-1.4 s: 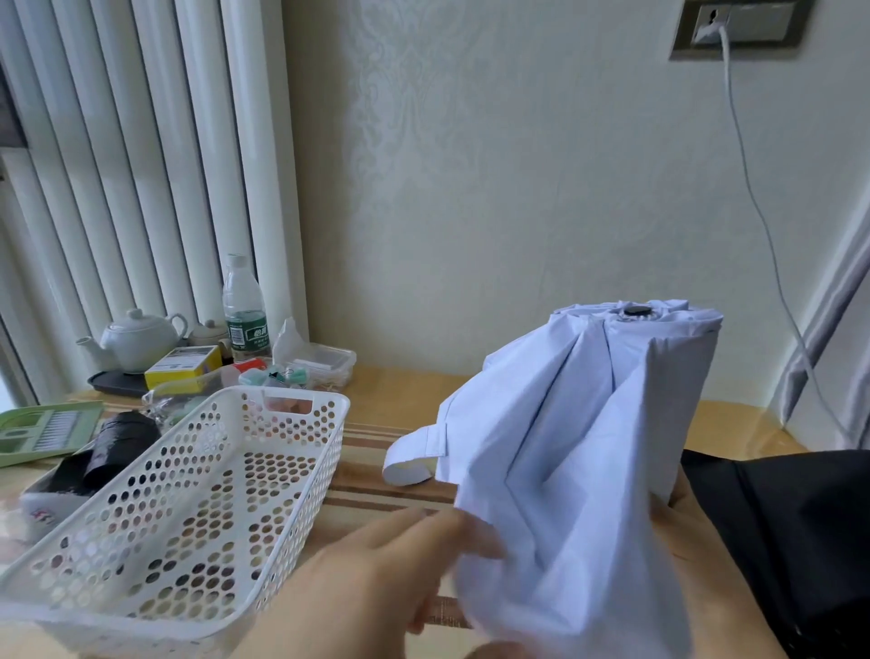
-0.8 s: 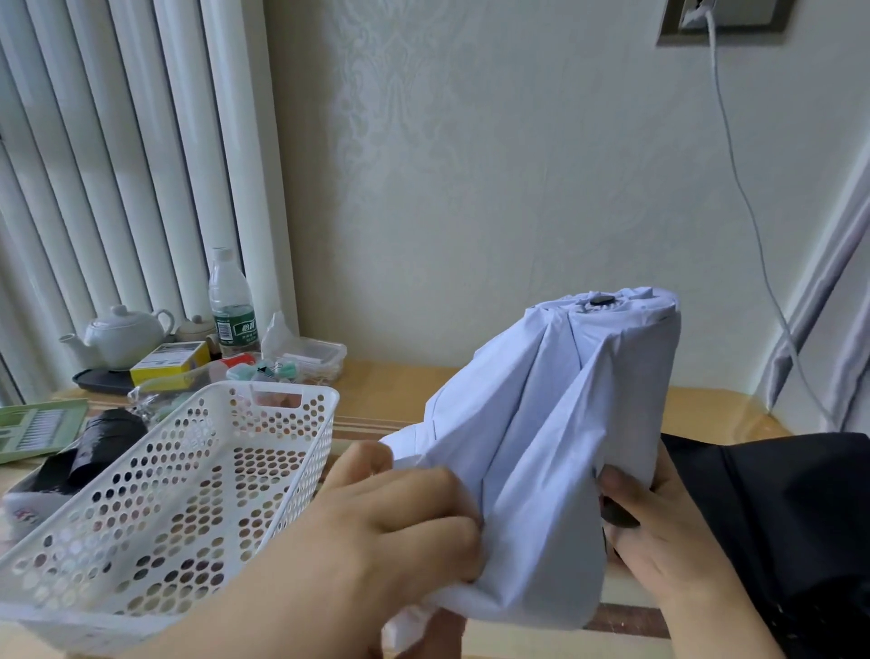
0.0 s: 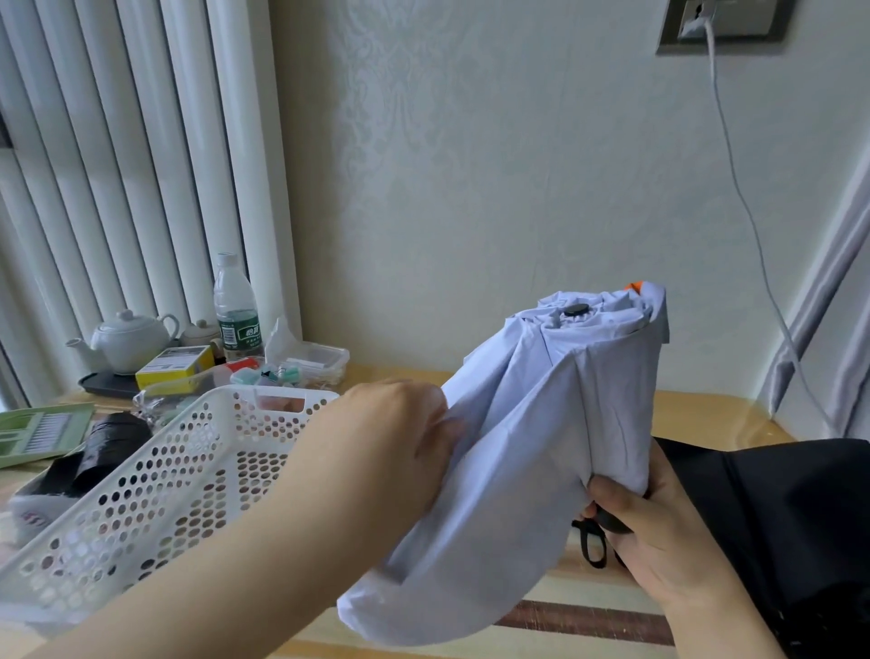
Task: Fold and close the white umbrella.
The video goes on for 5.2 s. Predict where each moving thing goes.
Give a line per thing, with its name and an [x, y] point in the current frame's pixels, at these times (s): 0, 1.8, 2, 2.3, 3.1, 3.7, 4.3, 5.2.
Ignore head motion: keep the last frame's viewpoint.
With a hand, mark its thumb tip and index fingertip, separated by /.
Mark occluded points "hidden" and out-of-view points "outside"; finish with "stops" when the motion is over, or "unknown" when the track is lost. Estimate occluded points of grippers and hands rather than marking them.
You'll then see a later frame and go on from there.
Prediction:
white folding umbrella: [551, 442] hidden [577, 431] [597, 424] [575, 445] [611, 438] [552, 454] [525, 459]

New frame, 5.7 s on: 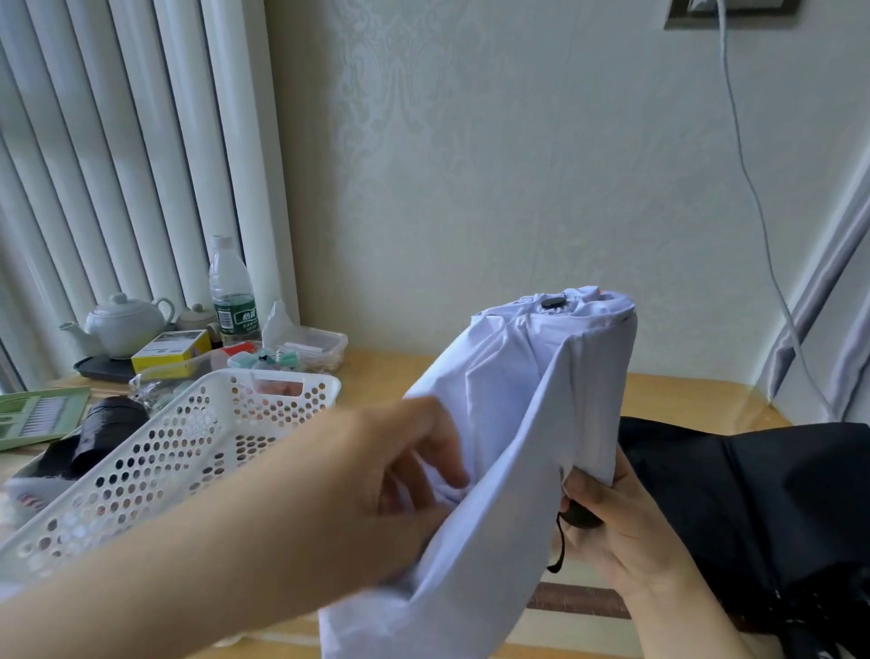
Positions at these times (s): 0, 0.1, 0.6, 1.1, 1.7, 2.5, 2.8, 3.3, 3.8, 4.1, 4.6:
white folding umbrella: [537, 442] [538, 442] [541, 430] [580, 391] [591, 367] [596, 372] [550, 389] [544, 387] [536, 384] [524, 394] [463, 409]
left hand: [470, 521]/[475, 454] [463, 551]/[486, 513] [428, 550]/[368, 573] [400, 456]/[441, 445] [436, 392]/[414, 326] [398, 374]/[387, 345] [414, 393]/[412, 368] [387, 375]/[368, 415] [399, 397]/[400, 403] [373, 343]/[394, 356] [443, 308]/[448, 350]
right hand: [594, 516]/[563, 453] [595, 510]/[562, 447] [587, 497]/[563, 427] [595, 446]/[611, 418] [596, 415]/[609, 380] [613, 422]/[617, 385] [583, 432]/[582, 392] [574, 441]/[577, 398] [593, 442]/[581, 395] [554, 434]/[568, 388] [502, 476]/[465, 424]

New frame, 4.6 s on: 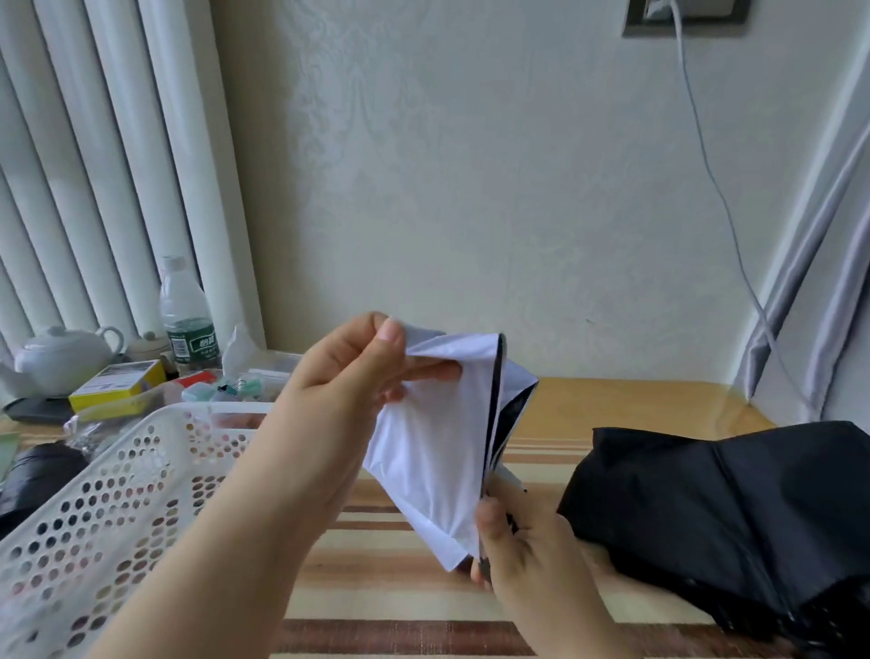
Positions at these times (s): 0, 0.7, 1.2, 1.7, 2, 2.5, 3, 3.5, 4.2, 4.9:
white folding umbrella: [442, 442] [395, 468] [533, 426] [572, 448] [576, 456] [601, 438] [577, 464] [600, 475] [562, 476] [446, 475]
left hand: [413, 326]/[421, 377] [398, 321]/[388, 340] [412, 463]/[397, 430] [426, 544]/[405, 484] [462, 587]/[424, 423] [377, 494]/[402, 418] [569, 343]/[541, 357] [556, 431]/[554, 426] [502, 403]/[532, 406] [425, 352]/[425, 388]
right hand: [491, 521]/[446, 454] [443, 517]/[445, 433] [644, 440]/[578, 475] [629, 443]/[574, 450] [636, 440]/[565, 442] [647, 447]/[598, 453] [634, 472]/[582, 460] [633, 457]/[574, 458] [611, 458]/[557, 475] [554, 514]/[482, 474]

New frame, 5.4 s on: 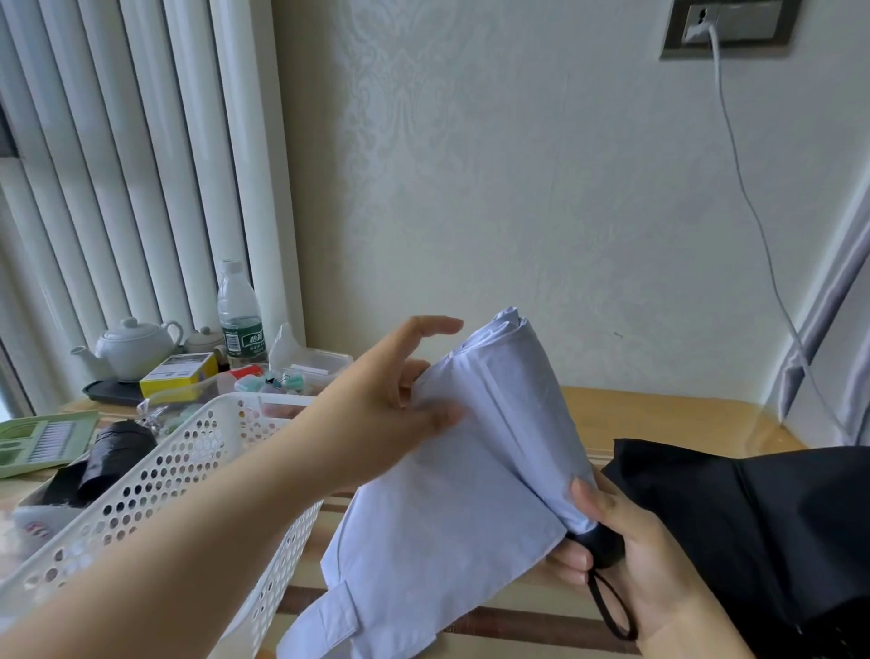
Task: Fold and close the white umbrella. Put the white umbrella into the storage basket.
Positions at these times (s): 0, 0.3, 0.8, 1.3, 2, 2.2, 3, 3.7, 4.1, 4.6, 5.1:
white folding umbrella: [469, 469] [454, 475] [472, 467] [488, 458] [481, 447] [479, 440] [456, 474] [463, 493] [463, 491] [452, 506] [476, 481]
left hand: [466, 409]/[469, 332] [437, 358]/[477, 322] [479, 436]/[449, 416] [459, 424]/[465, 411] [489, 460]/[461, 380] [488, 453]/[454, 400] [452, 483]/[420, 447] [438, 554]/[416, 450] [444, 548]/[415, 497] [416, 491]/[404, 494] [434, 541]/[437, 461]
right hand: [579, 507]/[520, 482] [531, 558]/[486, 468] [530, 560]/[499, 450] [494, 549]/[512, 534] [525, 499]/[512, 433] [543, 503]/[506, 423] [453, 565]/[444, 480] [472, 521]/[483, 488] [488, 495]/[489, 469] [456, 522]/[490, 435] [502, 494]/[518, 430]

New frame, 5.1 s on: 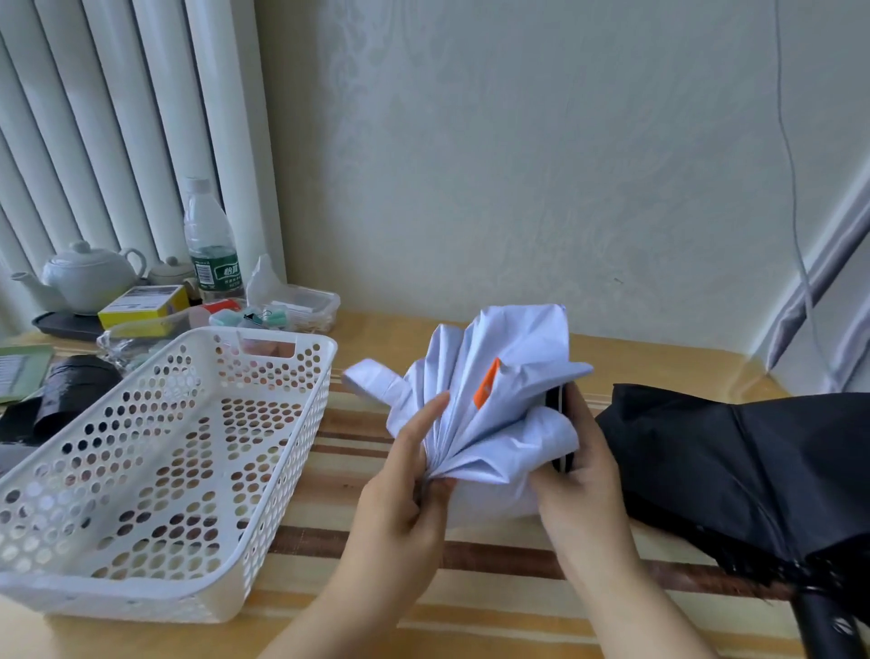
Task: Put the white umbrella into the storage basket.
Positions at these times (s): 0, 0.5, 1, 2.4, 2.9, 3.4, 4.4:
white folding umbrella: [487, 421] [465, 449] [475, 453] [488, 482] [485, 476] [482, 469] [527, 371]
left hand: [440, 481]/[449, 399] [434, 473]/[413, 420] [443, 460]/[422, 436] [493, 541]/[459, 532] unknown
right hand: [511, 435]/[532, 369] [491, 446]/[548, 374] [487, 486]/[521, 392] [523, 523]/[564, 548] unknown

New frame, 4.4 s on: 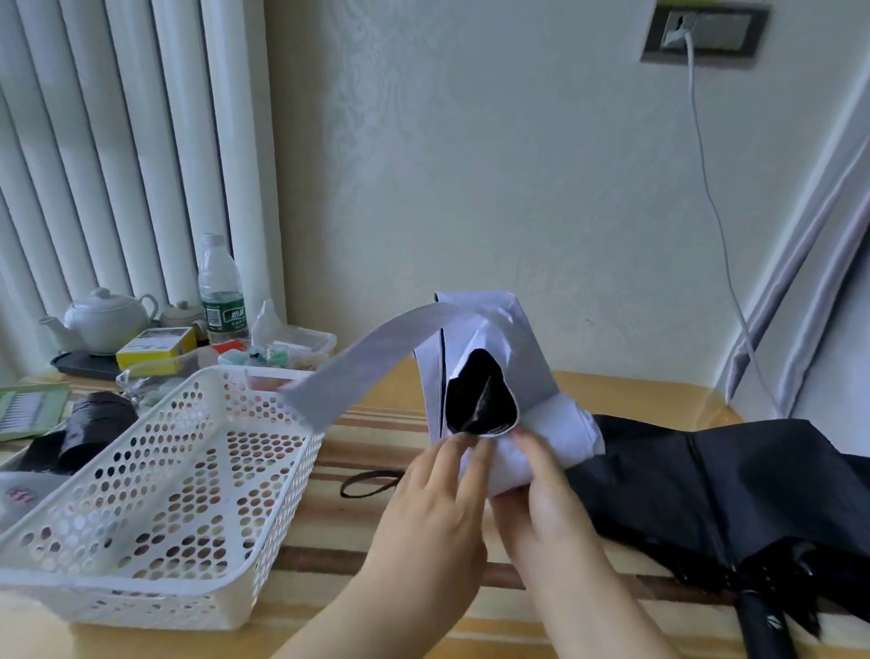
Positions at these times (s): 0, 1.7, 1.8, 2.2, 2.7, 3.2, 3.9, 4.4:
white folding umbrella: [496, 401] [495, 462] [497, 459] [495, 473] [479, 484] [499, 488] [498, 507] [499, 526]
left hand: [469, 554]/[490, 456] [492, 512]/[485, 537] [474, 497]/[469, 522] [475, 543]/[471, 510] [437, 526]/[440, 523] [484, 507]/[457, 514] [459, 502]/[439, 475] [450, 550]/[454, 510]
right hand: [495, 427]/[477, 411] [517, 476]/[477, 434] [540, 457]/[488, 423] [526, 490]/[521, 466] [520, 533]/[524, 534] [516, 524]/[513, 536] [526, 526]/[533, 489] [519, 563]/[528, 504]

